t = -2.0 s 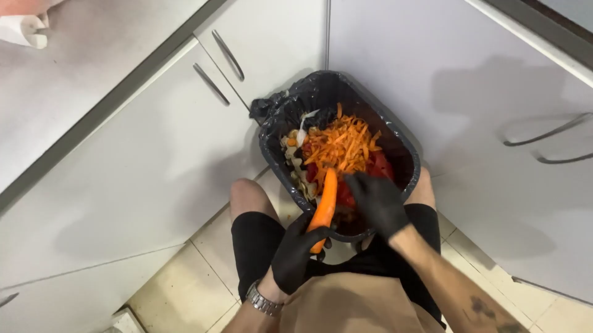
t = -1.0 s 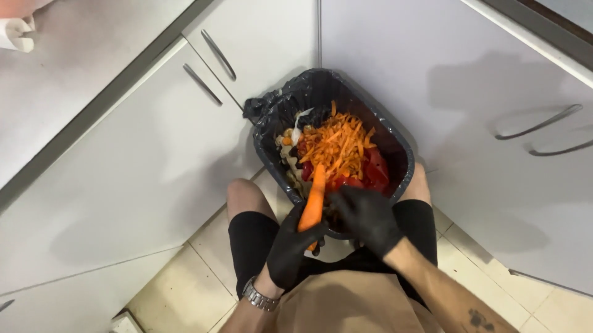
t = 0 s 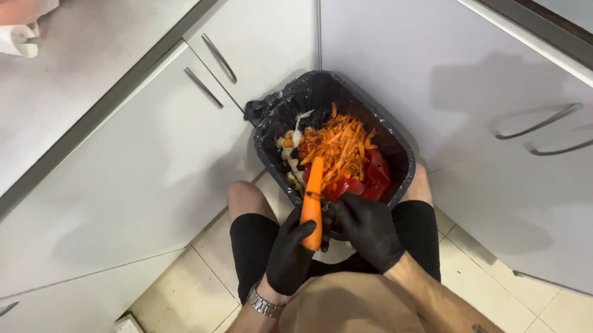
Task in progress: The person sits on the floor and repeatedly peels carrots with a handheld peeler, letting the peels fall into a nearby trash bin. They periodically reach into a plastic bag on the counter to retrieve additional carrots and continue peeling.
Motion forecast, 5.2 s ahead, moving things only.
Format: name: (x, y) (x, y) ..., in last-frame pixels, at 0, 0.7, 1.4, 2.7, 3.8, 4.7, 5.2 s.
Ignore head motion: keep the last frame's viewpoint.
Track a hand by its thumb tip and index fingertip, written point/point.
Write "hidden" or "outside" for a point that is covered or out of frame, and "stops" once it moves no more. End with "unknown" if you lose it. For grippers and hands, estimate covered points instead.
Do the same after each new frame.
orange carrot: (312, 203) (315, 203) (334, 209) (310, 205) (306, 206) (314, 212) (313, 214)
red-handled vegetable peeler: (323, 200) (338, 164) (348, 158) (323, 192) (318, 203) (334, 163) (325, 210)
left hand: (316, 222)/(322, 210) (322, 223)/(325, 210) (337, 228)/(334, 233) (312, 210)/(314, 221) (300, 207)/(312, 224) (307, 219)/(321, 233) (321, 220)/(322, 232)
right hand: (337, 203)/(345, 220) (346, 166)/(345, 197) (345, 163)/(352, 184) (324, 195)/(334, 200) (315, 212)/(333, 214) (327, 172)/(319, 184) (329, 212)/(344, 216)

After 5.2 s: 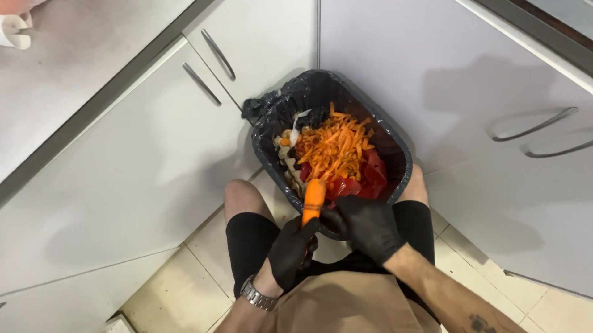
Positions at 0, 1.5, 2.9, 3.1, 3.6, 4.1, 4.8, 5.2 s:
orange carrot: (310, 213) (313, 217) (323, 216) (319, 210) (310, 207) (311, 204) (311, 208) (307, 207)
red-handled vegetable peeler: (322, 209) (335, 169) (338, 170) (332, 173) (327, 180) (320, 202) (323, 185) (337, 174)
left hand: (318, 219)/(319, 232) (315, 227)/(317, 233) (337, 228)/(328, 245) (329, 224)/(323, 231) (318, 217)/(312, 231) (319, 213)/(323, 210) (319, 215)/(309, 230) (316, 217)/(308, 228)
right hand: (327, 211)/(341, 216) (341, 167)/(340, 196) (328, 182)/(325, 192) (333, 180)/(343, 197) (331, 182)/(342, 197) (321, 206)/(336, 212) (326, 190)/(340, 198) (337, 171)/(342, 190)

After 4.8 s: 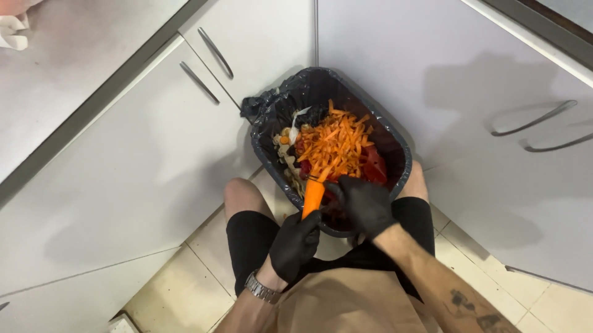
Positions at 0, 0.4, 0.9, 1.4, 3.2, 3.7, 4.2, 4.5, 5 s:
curved orange carrot: hidden hidden hidden hidden hidden outside outside (313, 199) (325, 191)
red-handled vegetable peeler: (323, 182) (337, 171) (324, 178) (342, 156) hidden hidden hidden (361, 160) (353, 149)
left hand: (319, 212)/(310, 227) (317, 214)/(309, 225) (316, 211)/(311, 220) (317, 221)/(308, 232) outside outside outside (320, 154)/(324, 141) (340, 218)/(333, 200)
right hand: (326, 187)/(340, 195) (336, 168)/(342, 187) (328, 184)/(339, 195) (351, 160)/(348, 179) unknown

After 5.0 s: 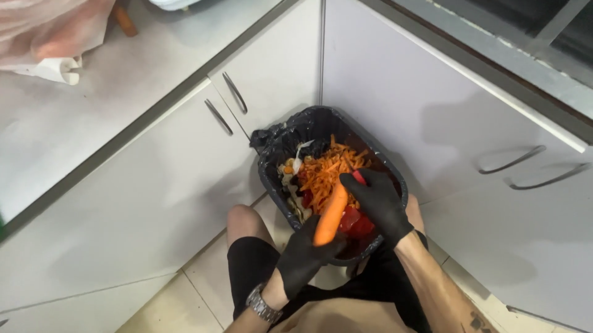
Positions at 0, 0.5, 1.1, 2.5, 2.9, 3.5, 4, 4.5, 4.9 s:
curved orange carrot: (331, 213) (315, 221) (318, 232) (308, 230) (308, 230) (310, 233) (312, 234) (306, 226) (309, 230)
red-handled vegetable peeler: (357, 176) (324, 221) (342, 190) (327, 206) (324, 224) (339, 204) (336, 186) (316, 222) (338, 194)
left hand: (345, 238)/(338, 223) (330, 245)/(329, 230) (328, 253)/(328, 230) (324, 250)/(318, 234) (321, 246)/(318, 234) (318, 248)/(320, 239) (322, 254)/(320, 241) (318, 246)/(316, 237) (313, 248)/(316, 236)
right hand: (343, 177)/(362, 196) (326, 224)/(343, 232) (345, 191)/(348, 212) (330, 217)/(338, 220) (329, 222)/(337, 237) (339, 210)/(344, 228) (339, 192)/(350, 210) (319, 223)/(328, 227) (339, 198)/(345, 217)

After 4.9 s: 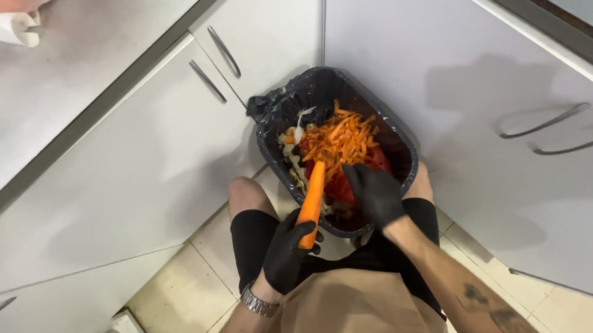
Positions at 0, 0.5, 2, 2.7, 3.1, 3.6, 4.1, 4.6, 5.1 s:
curved orange carrot: (311, 204) (310, 208) (317, 204) (319, 212) (317, 203) (320, 213) (310, 195) (329, 213) (316, 211)
red-handled vegetable peeler: (343, 166) (329, 170) (326, 207) (336, 162) (325, 209) (338, 169) (341, 201) (362, 173) (331, 186)
left hand: (316, 224)/(320, 210) (323, 233)/(319, 217) (326, 223)/(327, 216) (321, 231)/(327, 223) (322, 219)/(324, 214) (329, 234)/(324, 227) (324, 219)/(319, 198) (326, 231)/(333, 212) (321, 216)/(320, 230)
right hand: (343, 169)/(350, 189) (332, 171)/(346, 184) (325, 211)/(341, 216) (337, 161)/(346, 187) (326, 214)/(339, 218) (335, 171)/(341, 187) (337, 200)/(331, 206) (347, 178)/(345, 181) (332, 193)/(349, 199)

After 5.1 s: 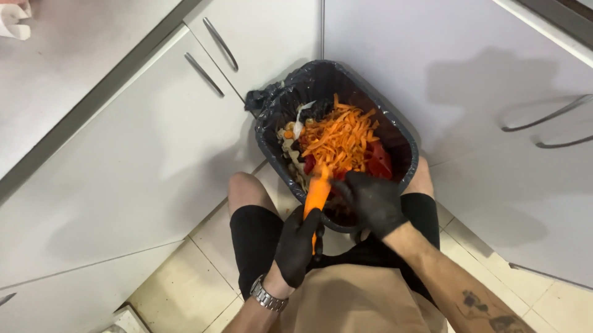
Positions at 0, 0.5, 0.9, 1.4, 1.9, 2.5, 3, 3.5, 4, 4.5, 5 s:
curved orange carrot: (314, 205) (303, 202) (307, 200) (304, 199) (305, 204) (315, 208) (317, 208) (312, 208) stops
red-handled vegetable peeler: (330, 180) (319, 172) (340, 153) (318, 178) (335, 175) (339, 160) (328, 199) (324, 182) (342, 172) (329, 182) (340, 174)
left hand: (319, 210)/(318, 224) (307, 205)/(313, 213) (312, 207)/(314, 217) (306, 199)/(309, 213) (303, 206)/(311, 213) (309, 209)/(322, 222) (329, 214)/(328, 215) (321, 214)/(322, 211) (322, 214)/(316, 219) stops
right hand: (331, 187)/(347, 193) (321, 175)/(337, 189) (344, 163)/(346, 176) (325, 182)/(340, 193) (335, 176)/(345, 196) (334, 166)/(332, 180) (328, 198)/(341, 202) (327, 185)/(345, 194) (340, 172)/(348, 195) (328, 206)/(334, 192) (334, 189)/(338, 186)

